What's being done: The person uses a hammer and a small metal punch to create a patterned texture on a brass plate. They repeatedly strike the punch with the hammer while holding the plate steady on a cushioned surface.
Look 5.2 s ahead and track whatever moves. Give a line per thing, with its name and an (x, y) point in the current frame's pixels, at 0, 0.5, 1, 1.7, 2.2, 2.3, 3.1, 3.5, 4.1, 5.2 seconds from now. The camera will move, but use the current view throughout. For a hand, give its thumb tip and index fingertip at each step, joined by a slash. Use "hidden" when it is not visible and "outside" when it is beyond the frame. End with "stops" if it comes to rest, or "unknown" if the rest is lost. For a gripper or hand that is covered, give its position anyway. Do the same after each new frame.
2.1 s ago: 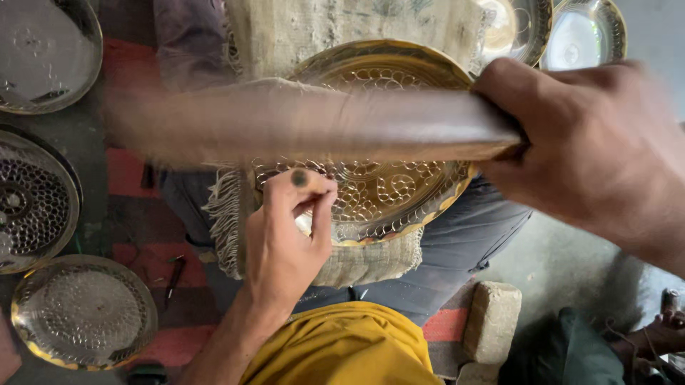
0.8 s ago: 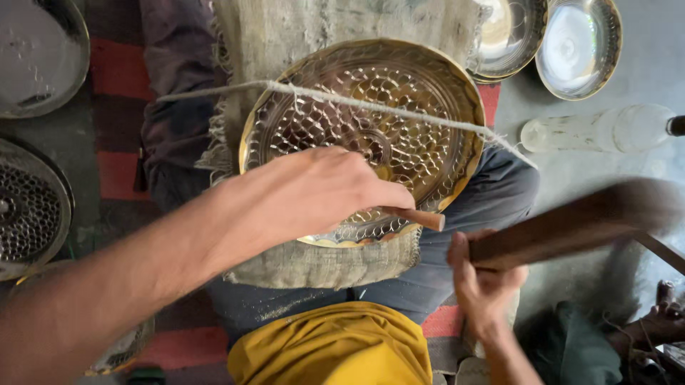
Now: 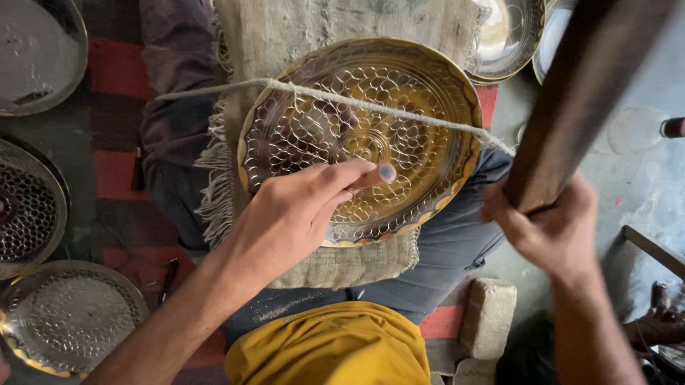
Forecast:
dark wooden mallet bar: (573, 102) (413, 152) (533, 102) (601, 113) (568, 226) (495, 234) (548, 154) (361, 127) (311, 109) (501, 179)
small wooden-handled punch: (371, 176) (366, 183) (294, 193) (431, 173) (444, 205) (446, 213) (405, 167) (347, 171) (340, 166) (427, 179)
left hand: (351, 194)/(362, 160) (346, 197)/(358, 167) (328, 169)/(324, 153) (368, 172)/(416, 155) (383, 177)/(432, 183) (397, 190)/(428, 197) (367, 181)/(398, 152) (351, 183)/(345, 163) (360, 175)/(355, 154) (361, 175)/(426, 157)
right hand: (492, 192)/(499, 186) (498, 190)/(509, 172) (452, 188)/(471, 178) (513, 196)/(516, 187) (478, 221)/(477, 234) (457, 235)/(461, 244) (513, 175)/(525, 171) (486, 128)/(507, 95) (491, 147)/(501, 114) (511, 199)/(522, 200)

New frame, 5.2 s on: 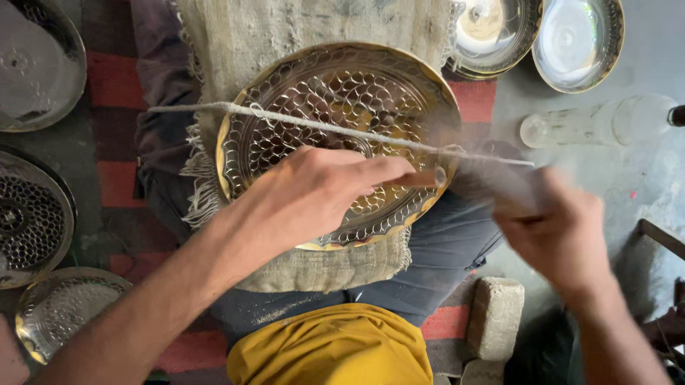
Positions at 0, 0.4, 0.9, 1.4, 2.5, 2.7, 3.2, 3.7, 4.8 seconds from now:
dark wooden mallet bar: (498, 176) (556, 206) (519, 194) (448, 93) (566, 82) (573, 91) (562, 150) (518, 231) (359, 78)
small wooden-handled punch: (417, 179) (428, 208) (420, 201) (358, 165) (373, 161) (390, 172) (415, 181) (426, 222) (333, 186)
left hand: (352, 177)/(415, 157) (358, 189)/(424, 195) (351, 184)/(410, 185) (346, 187)/(349, 159) (361, 184)/(370, 141) (367, 194)/(387, 157) (360, 192)/(407, 166) (365, 200)/(415, 203) (336, 200)/(331, 179)
right hand: (509, 196)/(521, 197) (468, 230)/(484, 237) (467, 222)/(480, 222) (498, 149)/(517, 127) (483, 194)/(491, 182) (492, 184)/(501, 174) (505, 189)/(515, 187) (453, 237)/(464, 245) (473, 142)/(482, 105)

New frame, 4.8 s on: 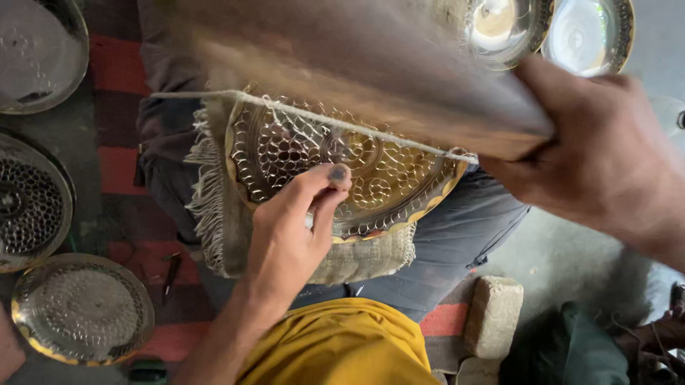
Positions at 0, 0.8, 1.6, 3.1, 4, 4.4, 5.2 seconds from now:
dark wooden mallet bar: (369, 70) (564, 95) (606, 171) (553, 162) (374, 149) (372, 93) (450, 179)
small wooden-handled punch: (338, 179) (386, 168) (415, 193) (414, 193) (345, 185) (361, 177) (400, 197)
left hand: (341, 193)/(337, 171) (367, 194)/(383, 152) (358, 198)/(408, 177) (356, 195)/(407, 178) (345, 197)/(341, 173) (354, 195)/(356, 164) (364, 202)/(412, 176)
right hand: (483, 138)/(494, 101) (492, 189)/(493, 175) (511, 196)/(531, 212) (489, 210)/(492, 213) (486, 144)/(495, 114) (476, 181)/(481, 134) (491, 214)/(511, 190)

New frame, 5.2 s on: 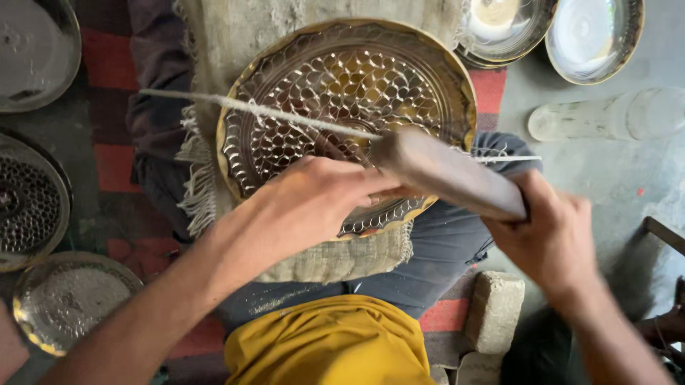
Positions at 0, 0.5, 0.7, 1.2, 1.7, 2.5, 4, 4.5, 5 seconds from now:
dark wooden mallet bar: (449, 174) (536, 285) (541, 289) (534, 190) (531, 180) (352, 154) (449, 182) (555, 279) (469, 130)
small wooden-handled punch: (398, 192) (421, 234) (418, 243) (401, 187) (407, 191) (319, 197) (405, 198) (420, 239) (193, 155)
left hand: (362, 198)/(410, 171) (372, 207)/(409, 221) (374, 218)/(407, 233) (355, 194)/(403, 171) (350, 197)/(402, 177) (335, 202)/(311, 182) (360, 204)/(410, 183) (375, 221)/(410, 230) (246, 179)/(206, 135)
right hand: (492, 209)/(512, 185) (441, 248)/(444, 255) (436, 241)/(441, 251) (459, 230)/(461, 233) (490, 200)/(504, 196) (480, 133)/(476, 114) (489, 205)/(504, 200) (455, 248)/(459, 271) (438, 177)/(495, 163)

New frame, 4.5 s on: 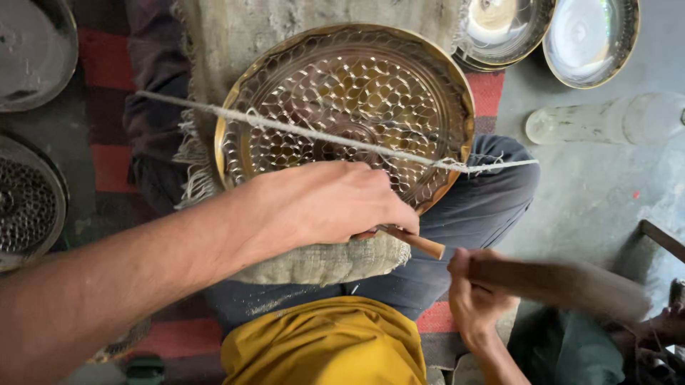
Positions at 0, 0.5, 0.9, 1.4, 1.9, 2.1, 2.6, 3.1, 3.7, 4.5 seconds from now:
dark wooden mallet bar: (551, 281) (466, 134) (518, 48) (612, 99) (587, 210) (592, 182) (536, 107) (350, 152) (509, 84) (418, 99)
small wooden-handled punch: (417, 242) (190, 157) (238, 93) (306, 143) (389, 193) (394, 194) (372, 184) (307, 196) (335, 174) (350, 177)
white rope: (339, 140) (339, 140) (336, 80) stops
left hand: (373, 224)/(407, 232) (243, 182)/(204, 138) (249, 141)/(228, 90) (313, 173)/(311, 144) (343, 205)/(389, 177) (335, 201)/(385, 177) (349, 206)/(367, 178) (324, 210)/(304, 188) (335, 196)/(331, 164) (339, 200)/(342, 171)
right hand: (452, 250)/(456, 273) (435, 180)/(492, 166) (466, 89)/(484, 77) (524, 131)/(543, 130) (498, 216)/(517, 212) (506, 200)/(517, 203) (483, 185)/(514, 171) (469, 130)/(479, 113) (473, 186)/(488, 170) (471, 144)/(480, 102)

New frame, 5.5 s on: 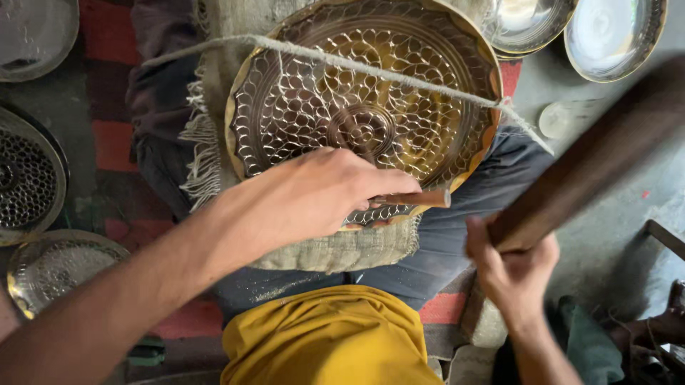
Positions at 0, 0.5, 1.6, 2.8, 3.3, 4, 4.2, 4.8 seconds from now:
dark wooden mallet bar: (594, 155) (458, 229) (361, 139) (427, 154) (568, 242) (610, 132) (519, 55) (353, 116)
small wooden-handled punch: (417, 199) (415, 231) (321, 182) (385, 183) (425, 224) (343, 174) (349, 170) (318, 181)
left hand: (356, 197)/(415, 190) (369, 212)/(395, 220) (335, 199)/(318, 170) (363, 203)/(386, 162) (361, 206)/(432, 205) (346, 194)/(341, 158) (344, 196)/(346, 161) (340, 199)/(317, 172)
right hand: (466, 225)/(487, 228) (438, 247)/(449, 254) (489, 131)/(485, 96) (511, 187)/(538, 154) (459, 250)/(466, 259) (512, 200)/(521, 187) (531, 142)/(552, 116) (497, 128)/(503, 94)

